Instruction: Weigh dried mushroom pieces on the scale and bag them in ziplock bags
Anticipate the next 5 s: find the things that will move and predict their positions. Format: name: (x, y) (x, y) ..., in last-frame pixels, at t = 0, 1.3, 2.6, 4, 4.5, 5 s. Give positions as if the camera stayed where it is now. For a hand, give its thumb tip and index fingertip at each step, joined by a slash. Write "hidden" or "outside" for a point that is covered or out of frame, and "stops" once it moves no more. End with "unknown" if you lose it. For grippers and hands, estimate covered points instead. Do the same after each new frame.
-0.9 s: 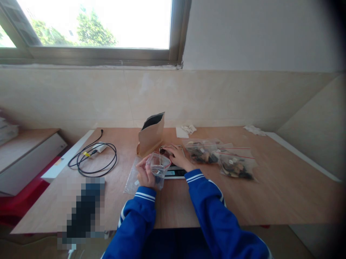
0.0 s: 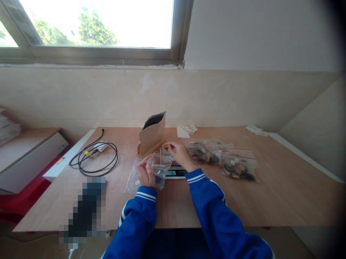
clear ziplock bag of dried mushrooms: (157, 171) (156, 172) (155, 174) (174, 183) (174, 186) (175, 182)
dried mushroom pieces: (167, 150) (176, 151) (160, 163) hidden hidden hidden
left hand: (148, 165)/(147, 159) (147, 165)/(147, 159) (145, 168)/(145, 165) (160, 170)/(162, 172) (155, 167)/(158, 173) (155, 167)/(157, 174)
right hand: (168, 147)/(164, 146) (172, 152)/(171, 151) (163, 152)/(156, 151) (187, 175)/(182, 174) (187, 178)/(181, 177) (203, 164)/(195, 169)

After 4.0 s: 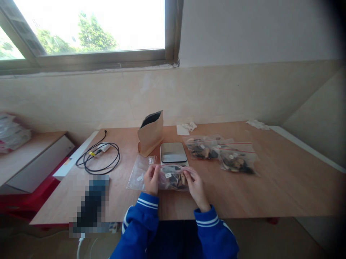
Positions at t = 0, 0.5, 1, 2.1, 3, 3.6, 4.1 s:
clear ziplock bag of dried mushrooms: (173, 178) (173, 181) (174, 177) (178, 175) stops
right hand: (185, 171)/(181, 170) (185, 173)/(180, 172) (200, 160)/(193, 165) (195, 165)/(191, 165) stops

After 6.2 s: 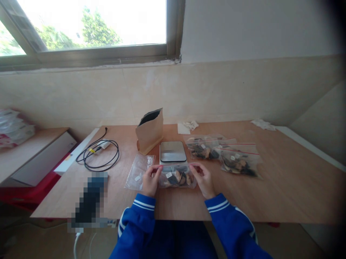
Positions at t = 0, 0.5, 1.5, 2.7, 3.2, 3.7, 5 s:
left hand: (162, 168)/(162, 167) (163, 168)/(163, 168) (168, 170)/(167, 171) (170, 172)/(169, 173) (169, 172)/(168, 172) (170, 173)/(170, 171) (174, 176)/(173, 175)
right hand: (191, 167)/(190, 166) (191, 166)/(191, 166) (188, 169)/(186, 168) (180, 173)/(178, 173) (178, 173)/(176, 174) (180, 172)/(180, 172) (176, 176)/(175, 176)

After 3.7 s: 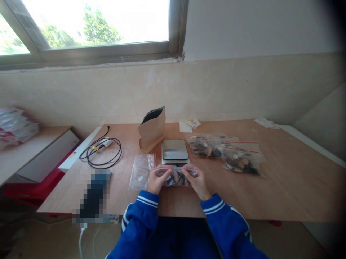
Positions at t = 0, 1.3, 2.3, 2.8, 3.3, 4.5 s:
clear ziplock bag of dried mushrooms: (176, 177) (177, 179) (176, 180) (175, 178) (181, 177) (213, 160)
left hand: (172, 170)/(172, 169) (176, 173)/(175, 173) (174, 172)/(173, 173) (157, 163)/(173, 171) (155, 164)/(174, 169) (149, 148)/(143, 141)
right hand: (182, 170)/(182, 170) (179, 174)/(178, 174) (180, 171)/(179, 173) (188, 167)/(183, 170) (207, 160)/(192, 169) (207, 161)/(204, 150)

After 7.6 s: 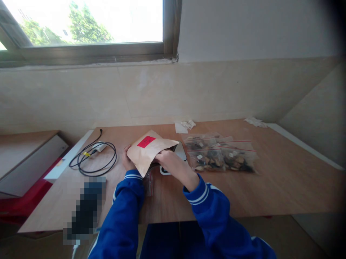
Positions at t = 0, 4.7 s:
left hand: (135, 152)/(132, 146) (139, 153)/(127, 151)
right hand: (157, 158)/(146, 155) (169, 151)/(156, 155)

